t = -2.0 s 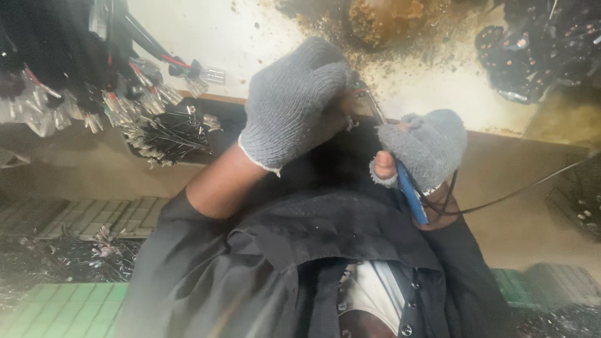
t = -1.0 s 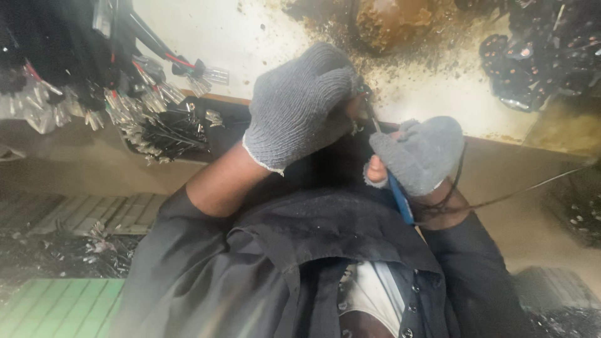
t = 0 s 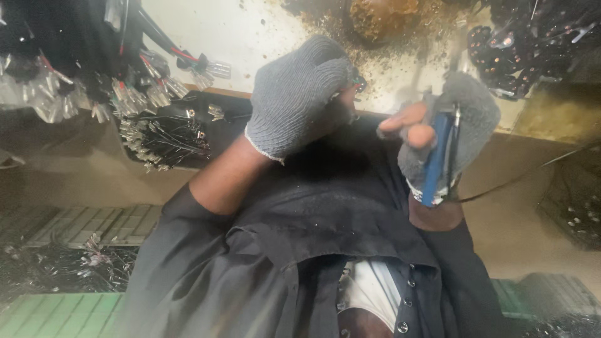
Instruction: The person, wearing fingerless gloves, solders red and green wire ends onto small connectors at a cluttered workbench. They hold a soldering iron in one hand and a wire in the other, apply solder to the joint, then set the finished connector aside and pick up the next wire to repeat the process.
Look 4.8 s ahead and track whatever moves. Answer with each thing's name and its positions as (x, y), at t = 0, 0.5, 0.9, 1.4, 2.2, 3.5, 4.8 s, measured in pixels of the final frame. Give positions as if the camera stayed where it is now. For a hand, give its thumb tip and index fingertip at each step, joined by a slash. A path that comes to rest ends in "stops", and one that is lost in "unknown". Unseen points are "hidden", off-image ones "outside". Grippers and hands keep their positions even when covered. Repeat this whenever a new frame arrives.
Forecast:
blue-handled soldering iron: (443, 117) (410, 101) (431, 99) (457, 97) (533, 52) (455, 103) (378, 134)
black cable with red and green wires: (354, 86) (353, 90) (299, 94) hidden hidden hidden hidden
left hand: (351, 86)/(346, 79) (344, 85)/(345, 80) (276, 117)/(277, 94) (452, 84)/(484, 59) (355, 111)/(358, 92) (348, 89)/(359, 72) (352, 67)/(348, 69)
right hand: (407, 124)/(408, 100) (367, 95)/(373, 82) (382, 93)/(392, 79) (400, 90)/(414, 76) (454, 10)/(492, 2) (400, 84)/(415, 64) (355, 134)/(361, 127)

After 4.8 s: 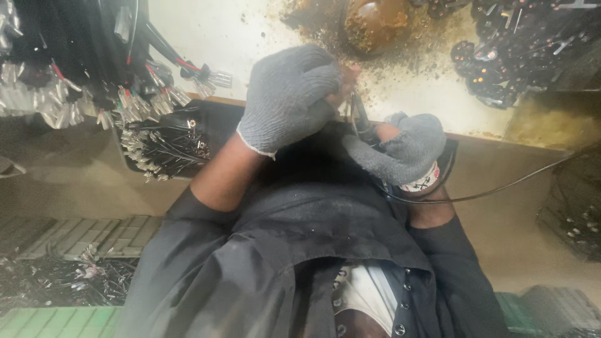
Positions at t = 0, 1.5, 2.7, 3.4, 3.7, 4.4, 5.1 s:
blue-handled soldering iron: (374, 143) (411, 104) (411, 130) (431, 177) (450, 121) (436, 125) (434, 124)
black cable with red and green wires: hidden hidden (344, 141) (329, 129) (333, 122) (337, 123) (336, 131)
small round black connector: (351, 73) (363, 96) stops
left hand: (348, 78)/(343, 80) (198, 42)/(197, 39) (335, 164)/(345, 139) (335, 140)/(352, 114) (348, 129)/(346, 120) (356, 126)/(349, 124) (356, 128)/(345, 124)
right hand: (351, 143)/(357, 136) (355, 100)/(382, 94) (357, 134)/(366, 126) (358, 156)/(369, 146) (369, 126)/(381, 121) (362, 122)/(370, 120) (364, 123)/(371, 122)

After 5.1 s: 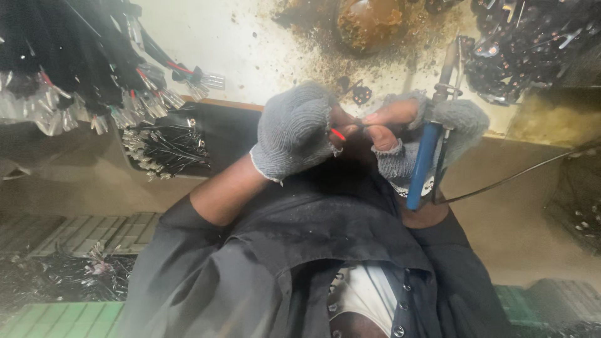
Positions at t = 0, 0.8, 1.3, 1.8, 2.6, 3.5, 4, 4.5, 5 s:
blue-handled soldering iron: (434, 122) (420, 112) (419, 121) (396, 162) (388, 166) (385, 168) (431, 138) (424, 114) (436, 111)
black cable with red and green wires: (333, 131) (314, 42) (334, 110) (346, 109) (352, 105) (352, 106) (354, 104) (356, 106) (350, 119)
left hand: (354, 127)/(342, 124) (337, 44)/(325, 43) (336, 111)/(331, 102) (340, 118)/(331, 102) (341, 107)/(344, 97) (347, 110)/(344, 99) (344, 102)/(340, 94) (344, 103)/(336, 99) (351, 124)/(347, 110)
right hand: (362, 122)/(369, 121) (378, 101)/(383, 92) (362, 141)/(381, 101) (366, 166)/(375, 143) (370, 155)/(374, 144) (373, 151)/(377, 160) (394, 125)/(396, 112) (370, 114)/(375, 102) (374, 113)/(378, 108)

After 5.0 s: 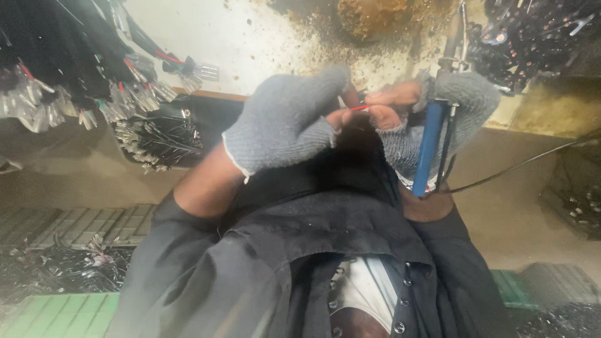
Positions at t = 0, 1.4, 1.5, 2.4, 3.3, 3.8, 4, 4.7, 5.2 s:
blue-handled soldering iron: (439, 101) (426, 108) (425, 114) (449, 100) (392, 107) (397, 106) (391, 110) (383, 149) (381, 155)
black cable with red and green wires: (349, 110) (351, 114) (358, 115) (304, 19) (344, 117) (334, 84) (336, 87) (343, 84) (344, 88)
small round black connector: (361, 98) (365, 78) (364, 70) hidden (353, 116) (350, 81) stops
left hand: (351, 116)/(347, 101) (337, 122)/(336, 113) (346, 122)/(339, 113) (329, 25)/(315, 21) (335, 156)/(322, 142) (339, 102)/(331, 89) (339, 96)/(330, 92) (339, 85)/(329, 88) (341, 97)/(335, 86)
right hand: (374, 104)/(379, 98) (369, 111)/(382, 106) (367, 110)/(380, 106) (375, 96)/(393, 83) (352, 105)/(354, 91) (352, 102)/(361, 79) (337, 98)/(362, 79) (352, 151)/(376, 124) (358, 142)/(366, 127)

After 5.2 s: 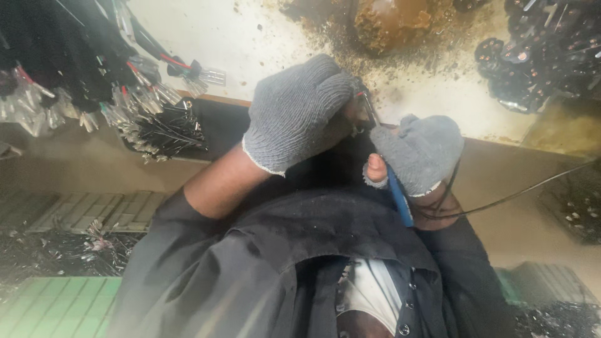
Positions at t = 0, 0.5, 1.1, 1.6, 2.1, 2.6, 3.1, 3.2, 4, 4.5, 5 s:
blue-handled soldering iron: (389, 164) (390, 163) (387, 164) (395, 164) (434, 116) (419, 106) (484, 112) (476, 108) (492, 109) (491, 126) (428, 131)
small round black connector: hidden hidden hidden hidden hidden hidden hidden hidden hidden (399, 119) (363, 100)
left hand: (351, 105)/(347, 94) (355, 102)/(346, 96) (358, 103)/(347, 99) (350, 97)/(346, 93) (351, 92)/(350, 90) (358, 100)/(343, 96) (330, 41)/(303, 50) unknown
right hand: (366, 151)/(375, 135) (368, 150)/(376, 134) (369, 149)/(371, 137) (367, 158)/(377, 141) (396, 109)/(401, 99) (366, 93)/(383, 86) (418, 90)/(452, 81) (412, 102)/(465, 98) (436, 77)/(501, 61) (435, 93)/(456, 91) (370, 106)/(382, 101)

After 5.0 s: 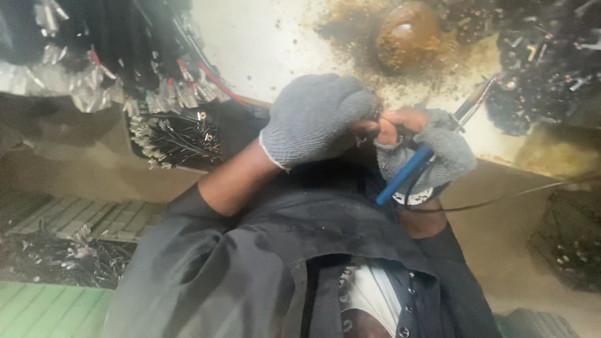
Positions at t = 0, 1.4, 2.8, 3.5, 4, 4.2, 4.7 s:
blue-handled soldering iron: (432, 146) (435, 125) (402, 156) (430, 159) (476, 179) (465, 175) (442, 138)
black cable with red and green wires: hidden (191, 63) (218, 79) (363, 128) (307, 154) (309, 158) (362, 131)
small round black connector: (376, 115) (387, 106) stops
left hand: (370, 130)/(365, 113) (164, 59)/(177, 49) (331, 122)/(330, 111) (352, 162)/(342, 154) (298, 169)/(292, 156) (291, 174)/(289, 159) (372, 140)/(368, 125)
right hand: (381, 121)/(391, 117) (398, 98)/(422, 97) (349, 161)/(361, 143) (373, 159)/(381, 138) (403, 158)/(406, 147) (400, 158)/(403, 150) (389, 131)/(387, 124)

